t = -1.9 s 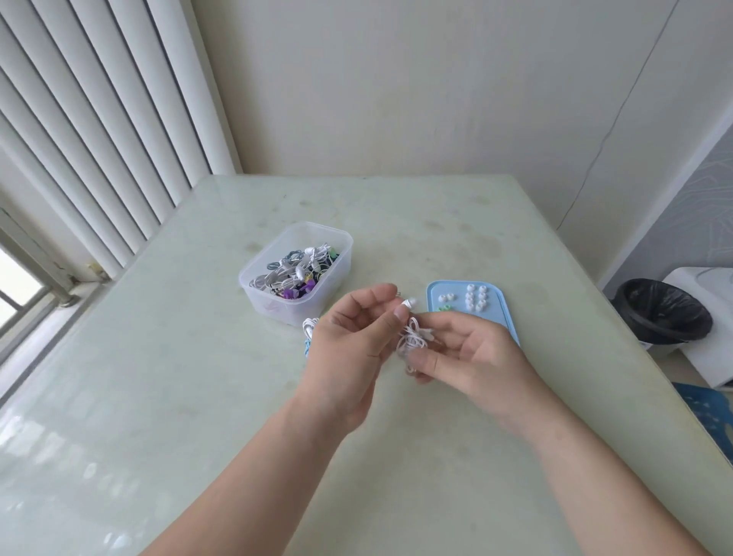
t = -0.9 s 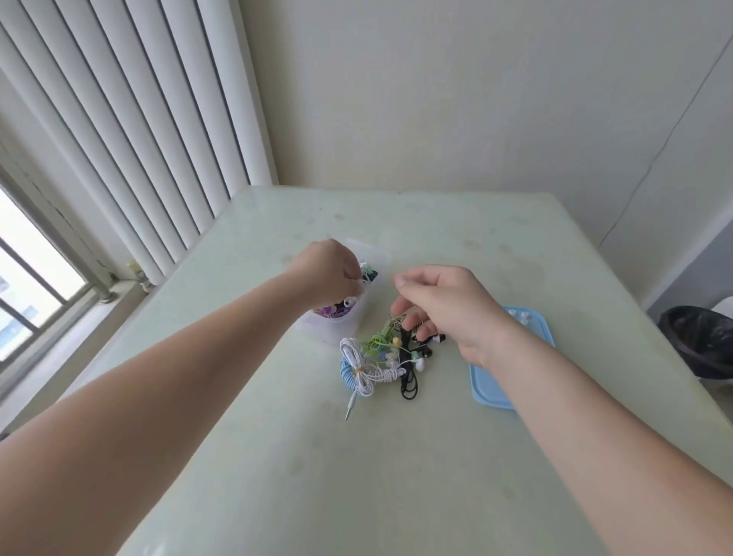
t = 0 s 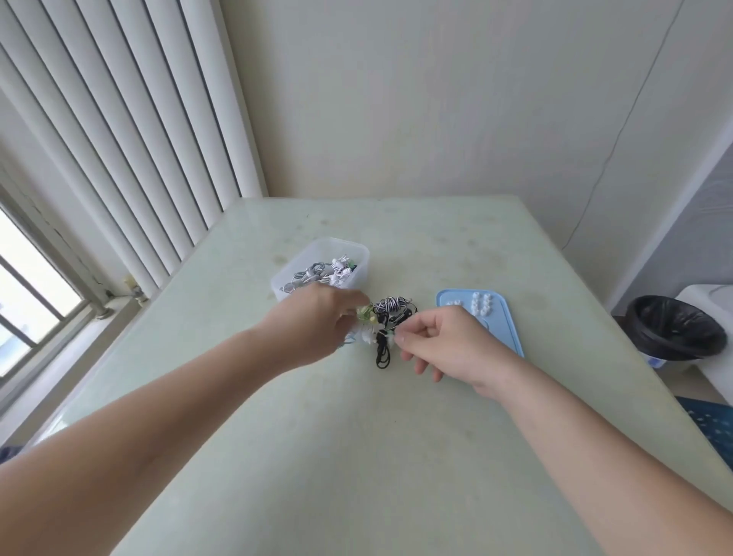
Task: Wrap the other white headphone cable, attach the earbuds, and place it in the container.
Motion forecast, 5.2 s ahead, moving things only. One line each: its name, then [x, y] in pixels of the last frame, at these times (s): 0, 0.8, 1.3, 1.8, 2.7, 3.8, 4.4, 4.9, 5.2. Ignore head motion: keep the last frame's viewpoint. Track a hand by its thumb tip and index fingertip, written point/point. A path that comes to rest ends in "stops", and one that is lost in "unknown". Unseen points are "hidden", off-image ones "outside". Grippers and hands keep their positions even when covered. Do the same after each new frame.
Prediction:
white earphones tied with a band: [367, 331] [414, 340] [457, 400] [468, 402] [459, 387] stops
white silicone ear tip: hidden hidden hidden [491, 310] [482, 306] [463, 328] [467, 337] [458, 332] [458, 334]
left hand: [347, 313]/[360, 310] [398, 305]/[413, 293] [474, 344]/[463, 357] [466, 346]/[459, 345] [454, 339]/[455, 336] [449, 336]/[450, 335] [458, 344]/[462, 345] [450, 338]/[452, 339] [451, 339]/[455, 340]
right hand: [399, 334]/[397, 339] [410, 315]/[402, 296] [481, 359]/[478, 346] [482, 356]/[480, 344] [492, 312]/[484, 316] [471, 334]/[461, 328] [472, 344]/[468, 336] [466, 339]/[460, 334] [464, 340]/[463, 333]

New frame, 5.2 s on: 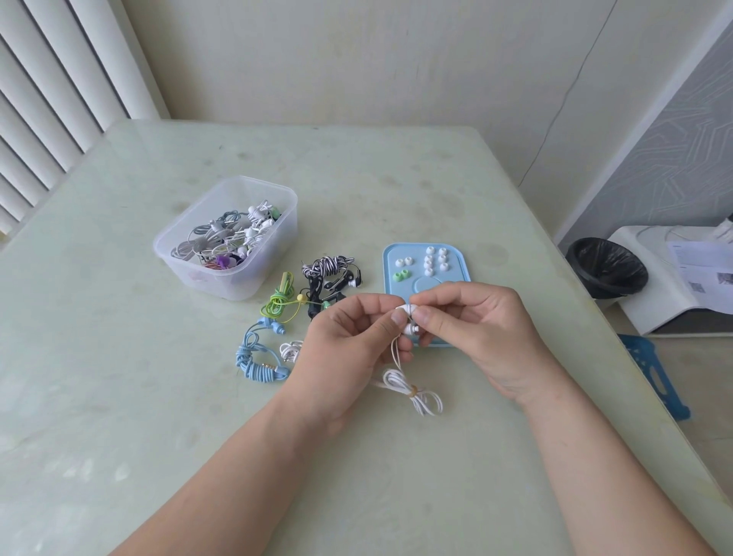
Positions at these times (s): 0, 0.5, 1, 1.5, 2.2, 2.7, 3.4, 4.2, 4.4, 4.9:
white earphones tied with a band: [410, 390] [411, 374] [411, 374] [411, 382] [410, 374] [409, 368] stops
white silicone ear tip: [409, 310] [399, 291] [398, 290] [406, 293] [397, 288] [389, 283] [383, 281] [382, 286] [385, 287] [380, 283]
white silicone ear tip: [428, 272] hidden hidden hidden hidden [428, 265] [409, 286] [399, 298] [402, 299] [397, 295]
left hand: [401, 314]/[405, 314] [394, 309]/[394, 295] [393, 306]/[396, 295] [396, 308]/[395, 303] [389, 303]/[390, 299] [385, 304]/[385, 291] [388, 303]/[379, 284] [390, 306]/[384, 292] [391, 307]/[384, 292] [388, 304]/[379, 289]
right hand: [417, 316]/[415, 306] [430, 273]/[429, 280] [404, 297]/[393, 294] [415, 300]/[403, 293] [409, 297]/[403, 292] [431, 273]/[428, 272] [418, 295]/[413, 286] [408, 302]/[407, 300] [415, 303]/[412, 301] [411, 303]/[401, 289]

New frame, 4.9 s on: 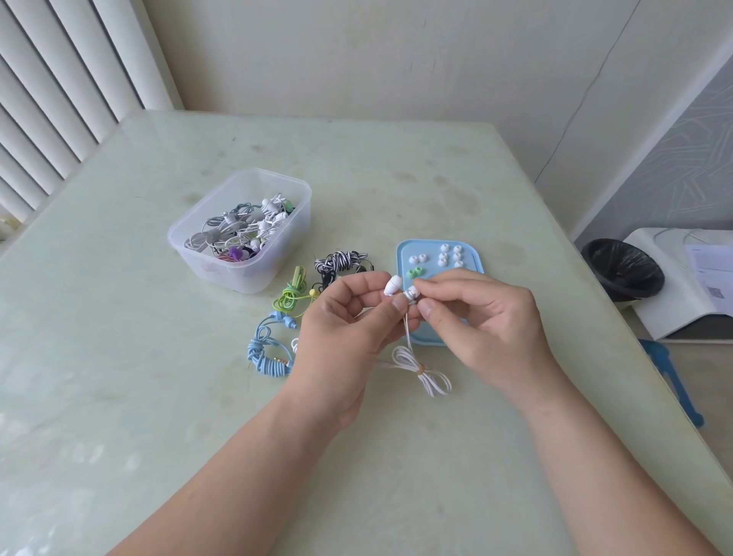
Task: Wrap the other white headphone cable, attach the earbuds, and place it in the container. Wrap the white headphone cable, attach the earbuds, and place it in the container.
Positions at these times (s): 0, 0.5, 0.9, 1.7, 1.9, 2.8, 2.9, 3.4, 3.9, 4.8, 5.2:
white earphones tied with a band: [420, 369] [421, 373] [419, 375] [415, 378] [414, 377] [411, 357] [399, 338] [344, 275] [258, 208] [247, 219] [247, 219]
coiled white earphones: [295, 344] [295, 344] [295, 344] [295, 344] [295, 344] [295, 344] [295, 344] [295, 344] [295, 344] [320, 363] [349, 337]
white silicone ear tip: [396, 280] [403, 282] [403, 285] [402, 295] [395, 295] [387, 267] [378, 256] hidden hidden hidden hidden
white silicone ear tip: [413, 292] [418, 296] [416, 300] [417, 303] [413, 302] [405, 279] [395, 266] hidden hidden hidden hidden
left hand: [404, 301]/[394, 286] [406, 305]/[397, 288] [406, 308]/[396, 290] [407, 310]/[399, 294] [404, 310]/[396, 295] [396, 290]/[391, 273] [393, 280]/[386, 260] [346, 266]/[346, 254] [236, 185]/[243, 180] [321, 353]/[329, 330] [337, 297]/[369, 287]
right hand: [427, 301]/[417, 287] [425, 302]/[425, 297] [424, 304]/[424, 302] [425, 303]/[419, 305] [420, 306]/[415, 304] [412, 341]/[401, 311] [393, 368]/[385, 329] [360, 262]/[360, 262] [285, 175]/[275, 189] [344, 295]/[333, 312] [395, 345]/[393, 301]

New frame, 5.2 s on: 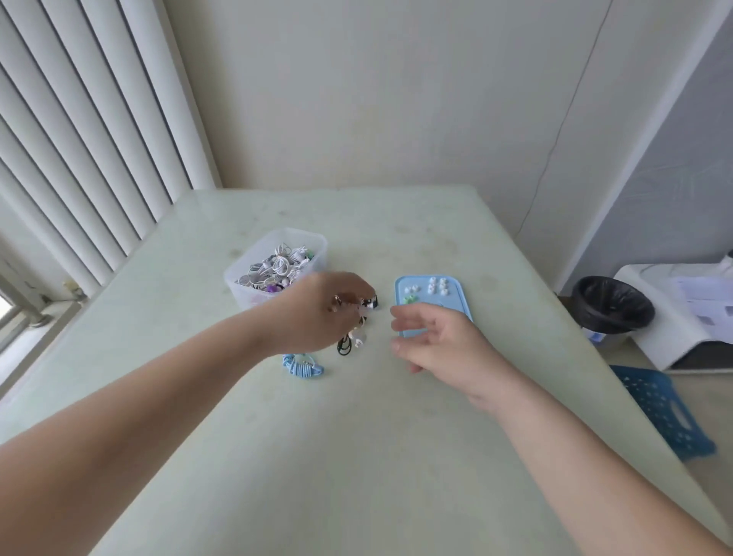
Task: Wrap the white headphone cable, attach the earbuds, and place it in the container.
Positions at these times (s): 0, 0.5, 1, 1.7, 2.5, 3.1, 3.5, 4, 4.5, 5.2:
coiled white earphones: [359, 321] [380, 329] [397, 313] [389, 305] [384, 301] [382, 301] [382, 301] [382, 302] [377, 299] [389, 325]
white silicone ear tip: hidden hidden [445, 289] [416, 292] [411, 300] [410, 298] [411, 299] [408, 303] [402, 299] [415, 316]
left hand: [350, 309]/[372, 302] [402, 314]/[410, 303] [407, 293]/[414, 289] [402, 306]/[406, 297] [403, 303]/[401, 304] [402, 302]/[399, 302] [402, 303]/[401, 303] [402, 302]/[400, 304] [396, 300]/[395, 302] [409, 315]/[408, 323]
right hand: [393, 343]/[391, 312] [408, 317]/[395, 316] [450, 290]/[451, 289] [421, 297]/[420, 293] [417, 304]/[417, 302] [416, 301]/[410, 295] [416, 306]/[414, 300] [414, 305]/[411, 304] [414, 306]/[406, 297] [418, 321]/[412, 309]

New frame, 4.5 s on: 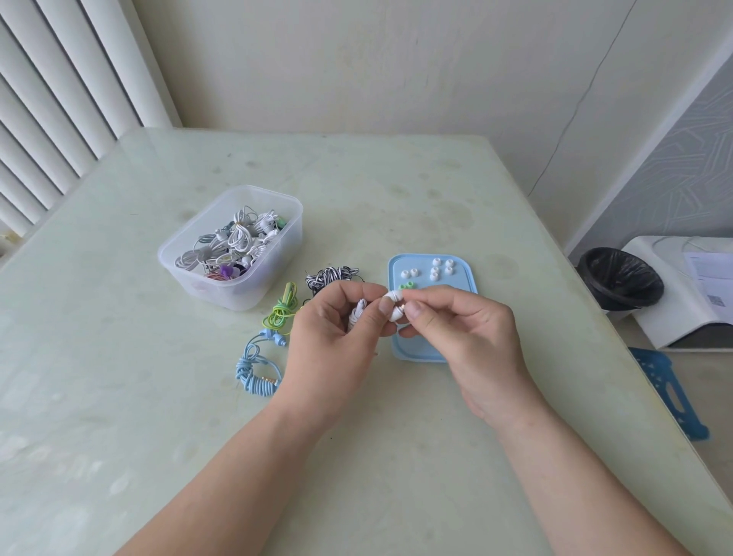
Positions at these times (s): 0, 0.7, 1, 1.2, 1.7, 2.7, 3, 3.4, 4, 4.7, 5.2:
coiled white earphones: [361, 313] [377, 349] [376, 352] [378, 352] [374, 342] [374, 341] [369, 338] [373, 340] [377, 346] [367, 323] [367, 320]
white silicone ear tip: [396, 296] [413, 320] [410, 321] [414, 317] [399, 303] hidden hidden hidden hidden hidden hidden
white silicone ear tip: [434, 276] [434, 276] [434, 276] [434, 276] [434, 276] [431, 272] [412, 279] [406, 300] [409, 309] [401, 301] [401, 297]
left hand: [389, 300]/[387, 301] [406, 322]/[404, 331] [397, 323]/[403, 331] [401, 321]/[405, 327] [390, 311]/[398, 304] [390, 309]/[394, 304] [380, 304]/[383, 298] [392, 308]/[398, 309] [394, 313]/[404, 314] [387, 307]/[391, 309] [386, 305]/[390, 306]
right hand: [413, 308]/[403, 296] [416, 327]/[410, 314] [415, 323]/[409, 312] [425, 312]/[416, 301] [405, 323]/[405, 324] [436, 273]/[441, 284] [418, 286]/[420, 279] [415, 306]/[406, 295] [420, 317]/[411, 305] [407, 310]/[405, 303] [415, 298]/[406, 297]

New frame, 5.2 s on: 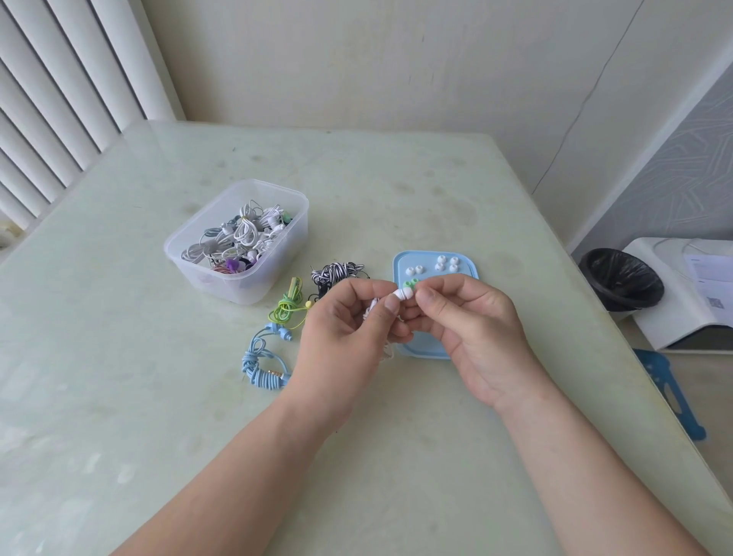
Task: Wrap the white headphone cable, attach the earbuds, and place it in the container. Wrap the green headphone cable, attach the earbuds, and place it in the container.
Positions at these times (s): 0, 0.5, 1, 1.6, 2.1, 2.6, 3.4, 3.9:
coiled white earphones: [373, 315] [369, 298] [264, 227] [254, 227] [245, 228] stops
green earphones: [287, 303] [287, 303] [287, 303] [287, 303] [307, 303] [342, 244] [363, 417] [339, 374]
white silicone ear tip: [408, 292] [403, 263] hidden hidden hidden hidden hidden hidden
left hand: [393, 301]/[396, 302] [394, 272]/[395, 273] [271, 198]/[269, 191] [265, 234]/[280, 238] [285, 303]/[288, 291] [384, 247]/[346, 260] [413, 334]/[416, 350] [371, 287]/[375, 307]
right hand: [421, 294]/[412, 293] [391, 307]/[372, 276] [307, 245]/[298, 242] [335, 275]/[331, 277] [376, 308]/[375, 324] [349, 321]/[355, 265] [404, 348]/[402, 302] [416, 428]/[401, 379]

